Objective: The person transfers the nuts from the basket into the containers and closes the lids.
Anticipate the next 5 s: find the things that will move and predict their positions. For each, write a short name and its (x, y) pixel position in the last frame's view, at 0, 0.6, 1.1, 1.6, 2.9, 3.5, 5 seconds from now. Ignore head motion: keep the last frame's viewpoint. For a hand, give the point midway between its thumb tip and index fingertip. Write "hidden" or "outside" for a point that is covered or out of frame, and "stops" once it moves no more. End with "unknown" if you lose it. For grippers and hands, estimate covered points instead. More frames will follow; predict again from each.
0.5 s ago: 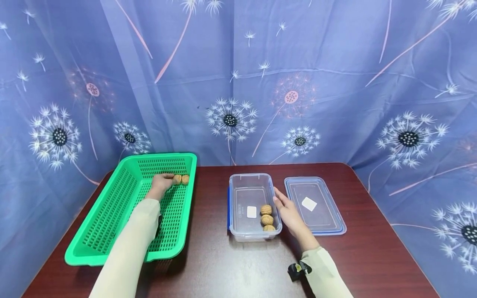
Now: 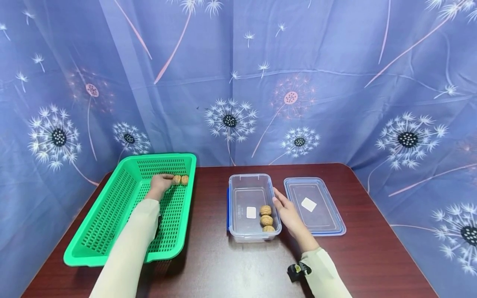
walnut: (177, 180) (174, 174) (172, 165) (177, 152) (241, 153) (252, 180) (262, 198)
left hand: (177, 180) (173, 174) (171, 164) (177, 152) (241, 153) (254, 180) (260, 192)

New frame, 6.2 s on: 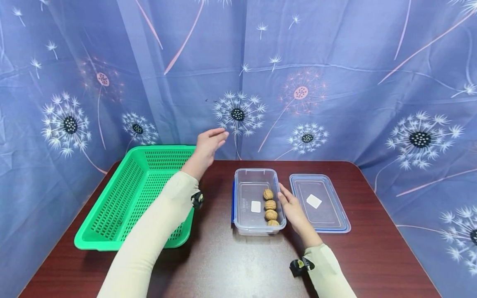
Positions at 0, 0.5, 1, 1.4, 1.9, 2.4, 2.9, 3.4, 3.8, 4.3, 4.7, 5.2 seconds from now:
walnut: (191, 172) (191, 172) (191, 172) (191, 172) (191, 172) (191, 172) (191, 172) (191, 167) (188, 160) (187, 153) (192, 142) (209, 133)
left hand: (229, 132) (199, 133) (188, 149) (187, 160) (190, 168) (191, 170) (191, 170) (191, 164) (187, 158) (186, 151) (191, 141) (209, 133)

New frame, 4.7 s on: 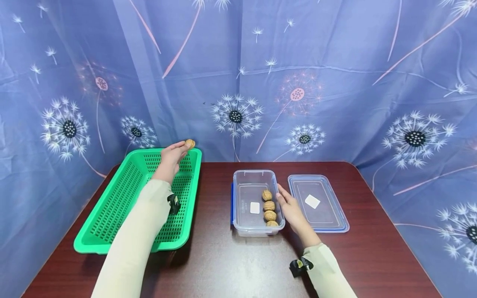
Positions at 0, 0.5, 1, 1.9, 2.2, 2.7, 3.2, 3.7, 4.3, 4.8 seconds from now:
walnut: (190, 144) (207, 135) (233, 138) (259, 171) (263, 183) (265, 195) (261, 200) stops
left hand: (189, 143) (207, 135) (232, 137) (259, 171) (263, 182) (265, 195) (263, 194) (265, 191) (280, 189) (304, 196)
right hand: (280, 189) (280, 190) (280, 189) (281, 189) (280, 189) (281, 189) (281, 189) (282, 188) (296, 185) (324, 187)

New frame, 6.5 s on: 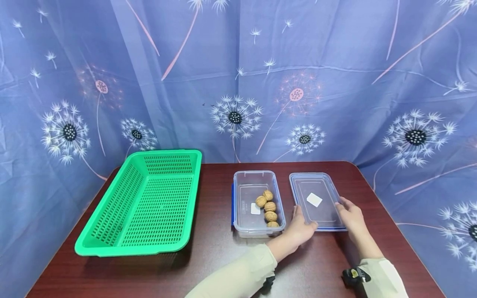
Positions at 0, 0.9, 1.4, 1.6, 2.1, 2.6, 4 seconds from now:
clear plastic lid with blue rim: (318, 201) (316, 187) (301, 181) (296, 180) (287, 179) (274, 179) (258, 167)
left hand: (310, 214) (306, 200) (289, 193) (284, 192) (273, 191) (259, 193) (240, 176)
right hand: (341, 200) (341, 188) (326, 181) (320, 181) (310, 180) (296, 180) (282, 171)

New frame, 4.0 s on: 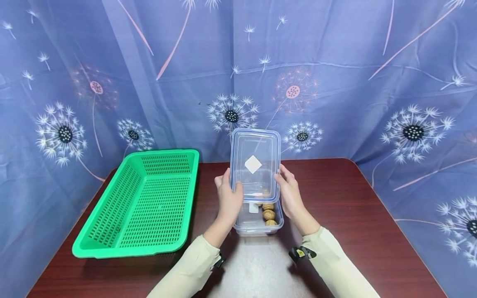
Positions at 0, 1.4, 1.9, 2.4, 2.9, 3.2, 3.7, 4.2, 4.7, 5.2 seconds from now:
clear plastic lid with blue rim: (255, 166) (262, 172) (262, 180) (259, 187) (258, 191) (256, 195) stops
left hand: (237, 175) (233, 173) (235, 177) (235, 177) (238, 182) (237, 185) (239, 188) (239, 189) (235, 190) (232, 193)
right hand: (279, 170) (291, 168) (285, 170) (281, 173) (279, 177) (276, 181) (276, 182) (276, 184) (278, 186) (279, 189)

